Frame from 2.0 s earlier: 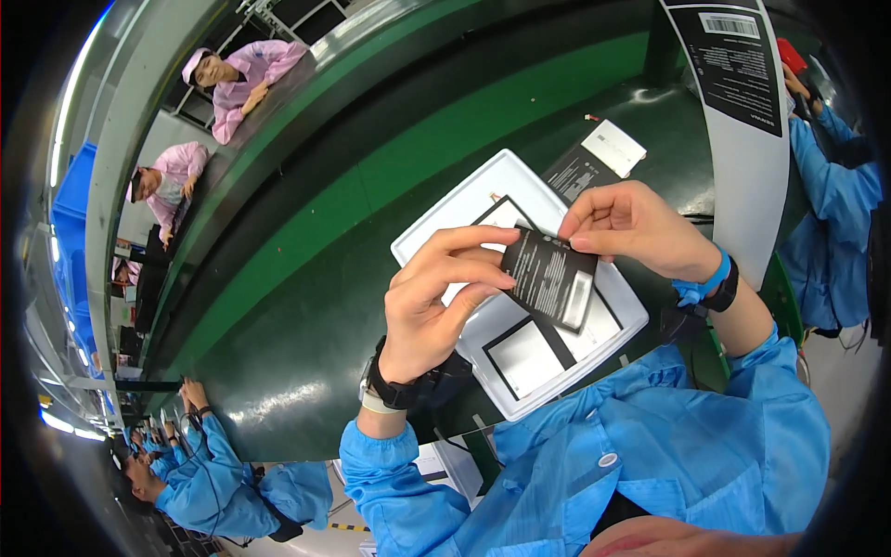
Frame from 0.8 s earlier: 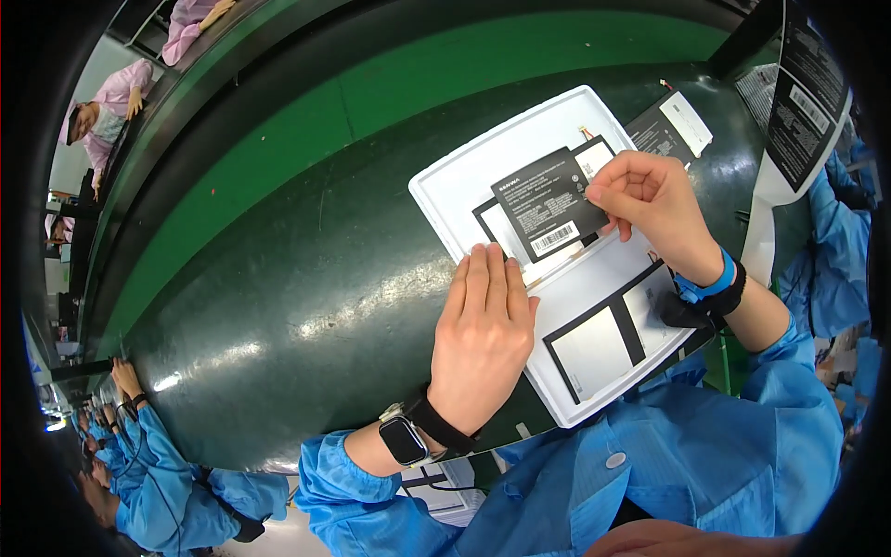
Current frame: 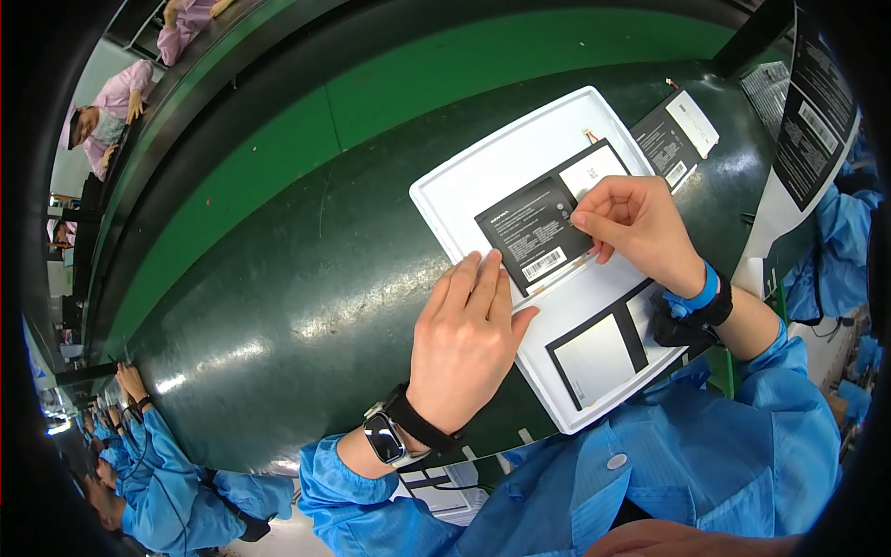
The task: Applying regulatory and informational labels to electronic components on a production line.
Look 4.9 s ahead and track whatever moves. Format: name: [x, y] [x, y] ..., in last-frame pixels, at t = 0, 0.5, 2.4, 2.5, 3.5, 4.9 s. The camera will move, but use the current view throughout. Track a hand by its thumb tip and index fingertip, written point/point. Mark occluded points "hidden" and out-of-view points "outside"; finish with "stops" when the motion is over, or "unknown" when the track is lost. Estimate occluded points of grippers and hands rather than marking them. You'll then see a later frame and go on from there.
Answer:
left hand: [524, 311]/[501, 275] [525, 313]/[500, 272] [518, 309]/[523, 280] [518, 308]/[523, 280] [507, 303]/[508, 282] [780, 83]/[773, 24]
right hand: [574, 219]/[577, 220] [575, 219]/[577, 221] [564, 285]/[555, 181] [570, 273]/[567, 168] [810, 415]/[851, 392] unknown

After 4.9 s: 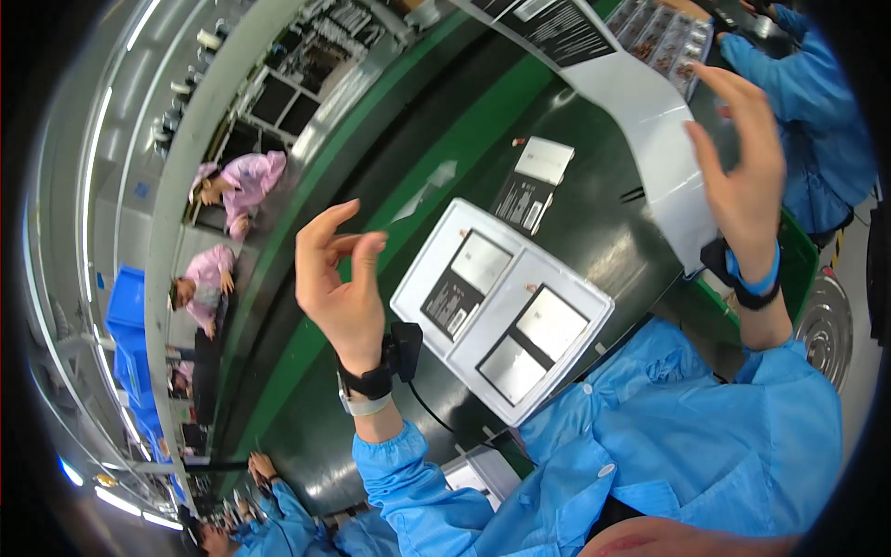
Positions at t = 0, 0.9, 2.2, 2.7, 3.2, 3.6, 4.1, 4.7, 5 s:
black barcode label: [422, 194] [555, 302] [529, 346] [532, 347] [531, 347] [531, 346] [526, 346] [517, 345] [517, 345]
left hand: [364, 227]/[349, 206] [535, 410]/[512, 369] [551, 395]/[518, 376] [551, 397]/[518, 378] [550, 397]/[516, 377] [550, 399]/[521, 373] [547, 399]/[536, 380] stops
right hand: [709, 118]/[701, 69] [573, 285]/[579, 282] [541, 330]/[548, 328] [543, 330]/[550, 329] [542, 332]/[549, 330] [542, 330]/[549, 330] [530, 324]/[548, 325] [534, 387]/[510, 360] [529, 401]/[496, 355]

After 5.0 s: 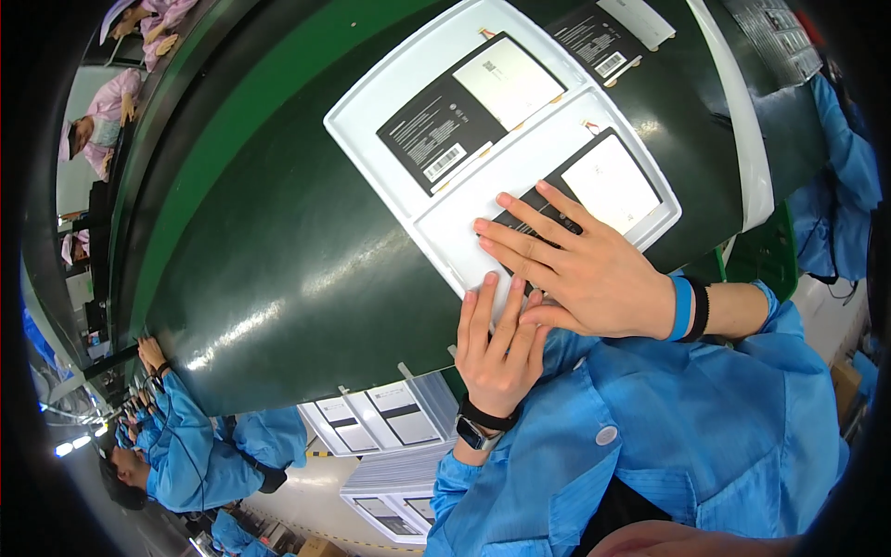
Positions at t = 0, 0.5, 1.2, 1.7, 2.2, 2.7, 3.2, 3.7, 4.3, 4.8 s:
white tray with two batteries: [501, 156] [501, 156] [501, 156] [501, 164] [419, 381] [470, 481] [458, 484] [457, 486] [476, 490] [476, 490]
white tray with two batteries: [373, 416] [373, 416] [373, 416] [373, 416] [373, 416] [373, 416] [373, 416] [419, 358] [418, 361] [464, 347]
black barcode label: [439, 134] [439, 134] [439, 134] [437, 137] [353, 426] [459, 512] [446, 507] [446, 509] [463, 514] [463, 514]
black barcode label: [532, 226] [532, 226] [532, 226] [543, 242] [506, 422] [509, 487] [496, 489] [499, 490] [515, 494] [515, 494]
left hand: [540, 318]/[534, 295] [533, 318]/[530, 291] [527, 327]/[521, 292] [474, 294]/[427, 259] [481, 480]/[434, 483] [514, 514]/[498, 518] [512, 515]/[505, 509] [515, 512]/[502, 508] [514, 470]/[500, 464] [476, 413]/[475, 379]
right hand: [527, 321]/[493, 240] [565, 316]/[533, 249] [638, 244]/[614, 189] [664, 181]/[639, 137] [582, 270]/[528, 253] [488, 430]/[461, 436] [430, 284]/[415, 278] [422, 291]/[410, 290] [425, 256]/[413, 264] [487, 213]/[472, 221]

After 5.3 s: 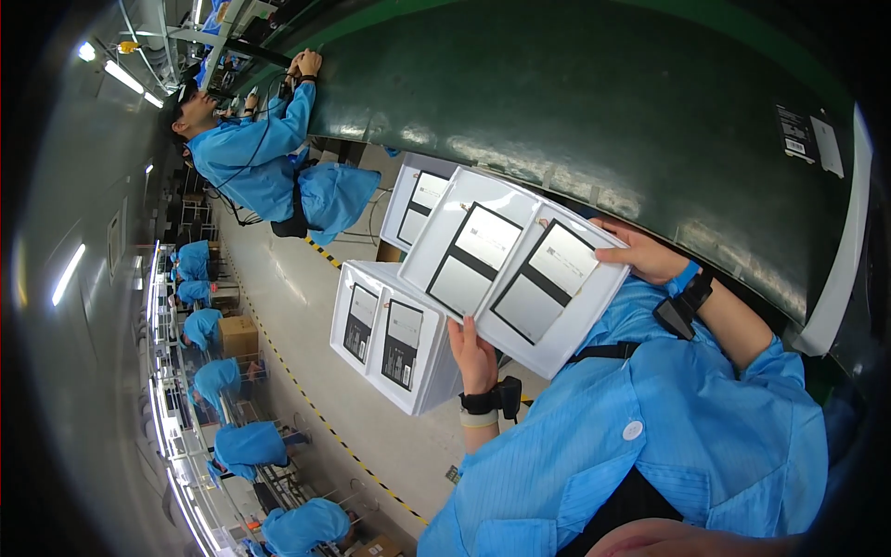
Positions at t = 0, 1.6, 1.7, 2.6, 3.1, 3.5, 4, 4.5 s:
white tray with two batteries: [511, 270] [743, 142] stops
left hand: [462, 318]/[465, 307] [735, 56]/[732, 48] [753, 59]/[752, 52] unknown

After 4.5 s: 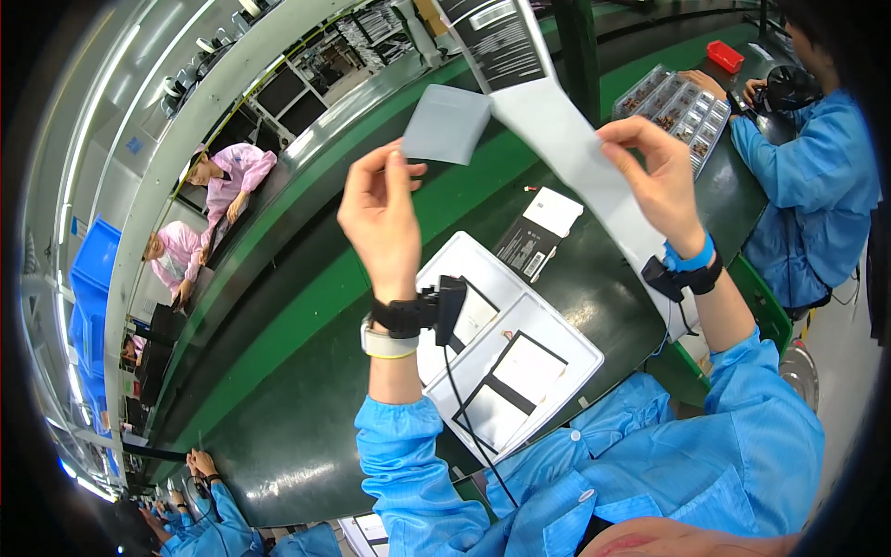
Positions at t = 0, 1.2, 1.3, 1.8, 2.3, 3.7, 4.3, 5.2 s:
black barcode label: [445, 124] [490, 313] [489, 320] [447, 329] [442, 348] stops
long backing strip of black labels: [557, 125] [620, 182] stops
left hand: [406, 156]/[408, 145] [432, 375]/[409, 328] [435, 372]/[412, 325] [417, 354]/[410, 336] [409, 345]/[414, 336] [414, 355]/[413, 340] [431, 369]/[413, 342] [423, 360]/[412, 341]
right hand: [610, 151]/[600, 135] [500, 286]/[504, 282] [488, 293]/[493, 291] [447, 309]/[456, 310] [444, 326]/[454, 326] [450, 332]/[459, 332] [450, 333]/[458, 333] [446, 327]/[459, 335]

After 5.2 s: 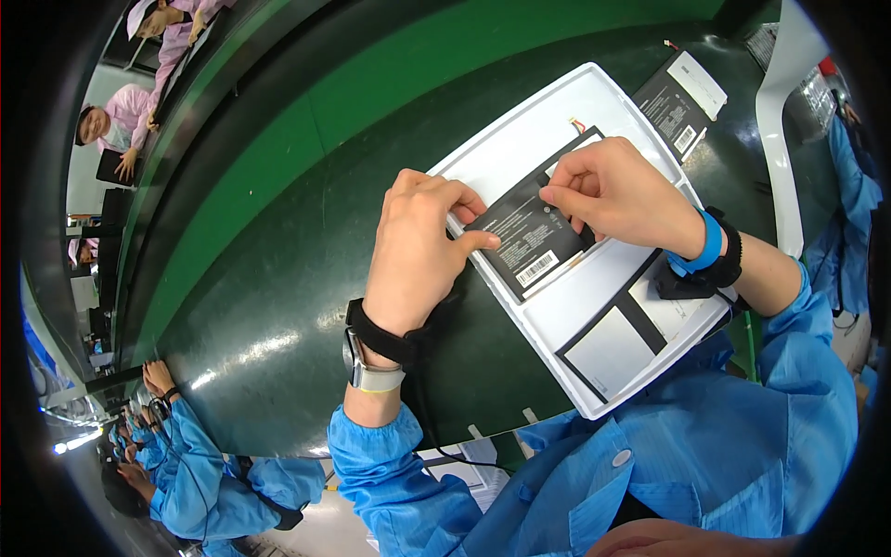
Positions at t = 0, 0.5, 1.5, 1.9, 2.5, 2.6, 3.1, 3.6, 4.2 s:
long backing strip of black labels: [771, 111] [771, 111] [771, 111] [771, 111] [771, 111] [771, 111] outside hidden hidden
left hand: [488, 242]/[473, 209] [480, 222]/[477, 203] [472, 220]/[473, 207] [466, 220]/[466, 208] [456, 220]/[453, 207] [461, 207]/[458, 196] unknown
right hand: [548, 196]/[562, 213] [545, 162]/[578, 171] [569, 343]/[533, 262] [603, 314]/[571, 257] unknown

